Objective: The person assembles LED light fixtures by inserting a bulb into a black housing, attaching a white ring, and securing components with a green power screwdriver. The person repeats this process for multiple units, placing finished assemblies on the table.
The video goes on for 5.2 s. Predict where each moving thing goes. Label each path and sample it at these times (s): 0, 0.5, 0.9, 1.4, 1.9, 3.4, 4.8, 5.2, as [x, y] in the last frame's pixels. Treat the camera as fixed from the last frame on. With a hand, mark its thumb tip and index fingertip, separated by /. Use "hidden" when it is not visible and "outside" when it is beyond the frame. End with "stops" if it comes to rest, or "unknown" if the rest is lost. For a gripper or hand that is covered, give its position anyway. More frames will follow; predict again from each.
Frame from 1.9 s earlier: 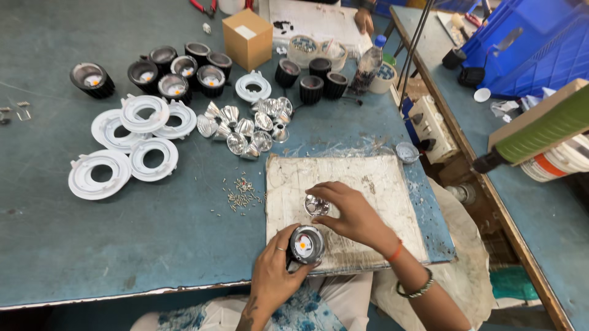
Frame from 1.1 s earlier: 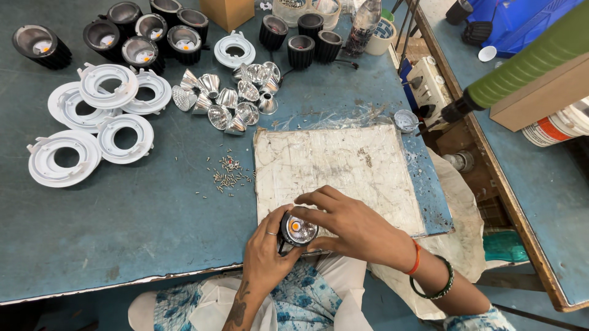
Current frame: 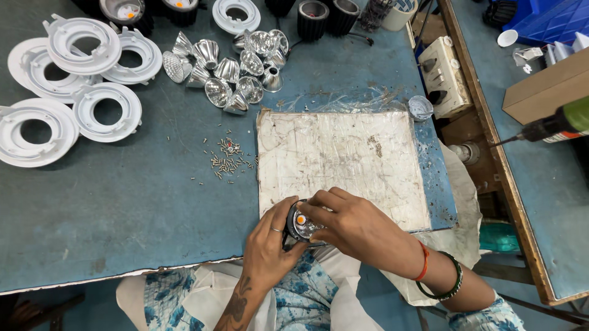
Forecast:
silver reflector cup: [306, 222] [305, 221] [305, 222] [307, 224] [312, 223] [330, 204] [327, 201] [409, 200]
black finned LED housing: [304, 222] [303, 223] [303, 223] [305, 224] [309, 223] [328, 207] [326, 205] [399, 212]
white mounting ring: [35, 131] [35, 131] [35, 131] [35, 131] [35, 131] [55, 130] [224, 186] [312, 204]
left hand: [306, 243]/[293, 197] [311, 239]/[291, 196] [309, 236]/[290, 198] [307, 240]/[293, 198] [316, 238]/[296, 198] [121, 153]/[76, 124] [223, 220]/[224, 199] [302, 230]/[314, 215]
right hand: [315, 241]/[300, 206] [308, 243]/[305, 213] [303, 245]/[306, 206] [313, 245]/[296, 207] [314, 242]/[302, 204] [318, 222]/[335, 175] [319, 220]/[330, 178] [406, 218]/[390, 172]

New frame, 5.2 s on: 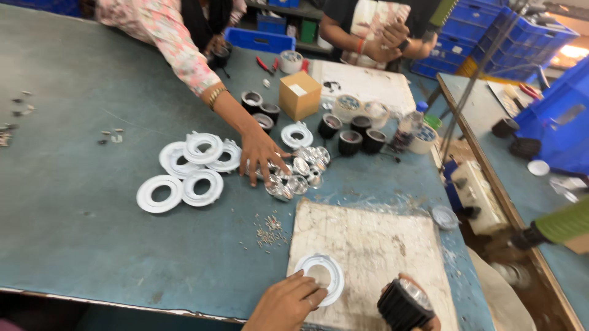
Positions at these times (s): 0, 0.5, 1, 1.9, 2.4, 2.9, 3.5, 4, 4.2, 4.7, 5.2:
black finned LED housing: [406, 306] [415, 305] [364, 290] [339, 289] [336, 286] [338, 285] [338, 285] [341, 296] [341, 299] [346, 297] [346, 296]
white mounting ring: [318, 279] [345, 290] [342, 294] [335, 295] [330, 289] [331, 287] [331, 286] [343, 290] [347, 295] [360, 290] [360, 288]
left hand: [309, 306]/[320, 292] [352, 326]/[340, 272] [349, 322]/[332, 265] [347, 322]/[330, 264] [342, 319]/[330, 263] [344, 320]/[329, 263] [340, 319]/[330, 264] [342, 325]/[332, 271] [337, 328]/[332, 271] [355, 323]/[350, 269] [350, 321]/[345, 271]
right hand: [408, 310]/[400, 265] [407, 319]/[432, 278] [362, 312]/[361, 270] [359, 303]/[328, 286] [330, 316]/[334, 260] [348, 312]/[329, 269] [341, 312]/[327, 267] outside/[381, 325] outside/[376, 298] outside/[364, 274] [348, 330]/[366, 270]

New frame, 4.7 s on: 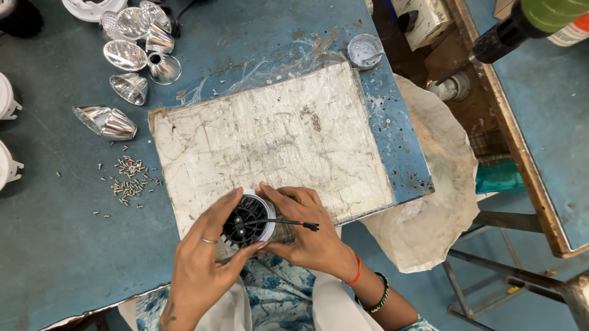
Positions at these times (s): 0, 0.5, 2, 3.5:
black finned LED housing: [244, 222] [245, 220] [254, 221] [256, 218]
left hand: [261, 246]/[236, 192] [258, 242]/[236, 191] [241, 255]/[196, 205] [189, 236]/[177, 207]

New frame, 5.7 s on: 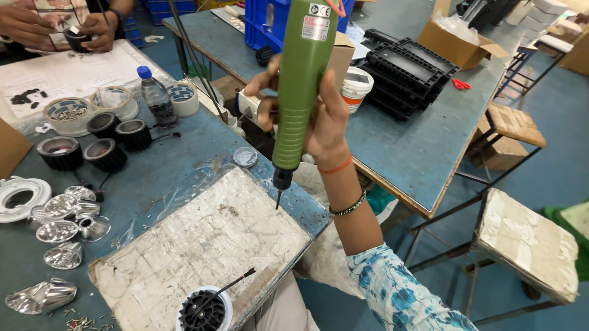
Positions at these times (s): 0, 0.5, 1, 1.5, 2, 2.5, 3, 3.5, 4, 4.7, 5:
black finned LED housing: [202, 312] [202, 312] [202, 312] [202, 312] [202, 312] [202, 312] [202, 312] [205, 304] [214, 302] stops
white mounting ring: [205, 312] [205, 312] [205, 312] [205, 312] [205, 312] [205, 312] [205, 312] [209, 306] [219, 303] stops
green power screwdriver: [302, 78] [258, 119] [208, 197] [257, 215] [252, 225] [248, 232] [250, 236] [234, 249] [174, 270] [165, 268] [159, 272]
right hand: [336, 71]/[275, 73] [307, 103]/[209, 92] [263, 183]/[143, 200] [322, 213]/[203, 241] [314, 221]/[211, 245] [313, 228]/[208, 252] [311, 228]/[214, 253] [294, 252]/[203, 259] [185, 308]/[171, 257] [183, 292]/[158, 263] [176, 295]/[151, 266]

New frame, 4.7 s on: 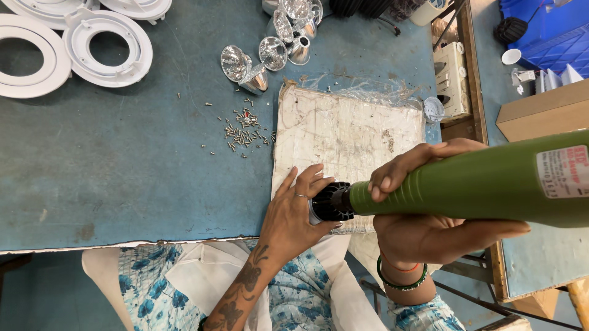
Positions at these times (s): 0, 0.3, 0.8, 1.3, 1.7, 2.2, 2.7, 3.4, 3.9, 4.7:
black finned LED housing: [331, 202] [331, 203] [330, 203] [333, 204] [333, 204] [332, 207] [332, 202] [332, 198] [305, 203] [298, 193]
white mounting ring: [324, 204] [324, 204] [323, 204] [326, 205] [325, 206] [325, 210] [326, 208] [327, 205] [299, 203] [294, 195]
green power screwdriver: [483, 184] [476, 183] [473, 199] [477, 202] [456, 179] [456, 204] [391, 163] [552, 197] [482, 202] [403, 192]
left hand: [337, 225]/[320, 167] [338, 224]/[320, 166] [336, 221]/[321, 168] [339, 225]/[323, 170] [337, 226]/[325, 171] [339, 228]/[324, 175] [337, 228]/[322, 179] [345, 236]/[328, 167] [307, 228]/[301, 158] [313, 219]/[296, 154]
right hand: [542, 235]/[435, 162] [528, 230]/[430, 161] [498, 246]/[422, 168] [515, 254]/[422, 179] [500, 252]/[424, 161] [502, 248]/[415, 170] [410, 161]/[406, 140] outside/[587, 207] outside/[536, 200] [531, 249]/[526, 225]

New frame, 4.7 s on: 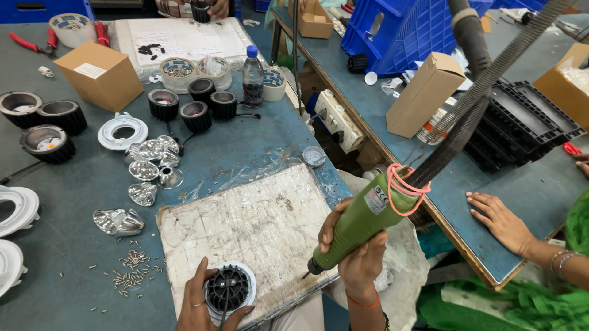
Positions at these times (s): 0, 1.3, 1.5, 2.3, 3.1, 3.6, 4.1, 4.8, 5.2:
white mounting ring: [230, 291] [233, 292] [234, 293] [225, 304] [232, 297] [228, 297] [225, 294] [219, 294] [218, 293]
green power screwdriver: [365, 219] [448, 124] [424, 144] stops
left hand: [250, 306]/[204, 257] [242, 312]/[220, 265] [241, 314]/[221, 265] [244, 309]/[211, 271] [248, 313]/[198, 267] [247, 311]/[193, 265] [242, 310]/[201, 267] [242, 305]/[198, 263] [239, 308]/[194, 262]
right hand: [477, 214]/[459, 195] [396, 203]/[377, 170] [339, 213]/[394, 184] [210, 293]/[211, 280] [222, 274]/[219, 261] [231, 271]/[216, 272] [242, 264]/[226, 272] [220, 270]/[222, 272] [218, 271]/[215, 274]

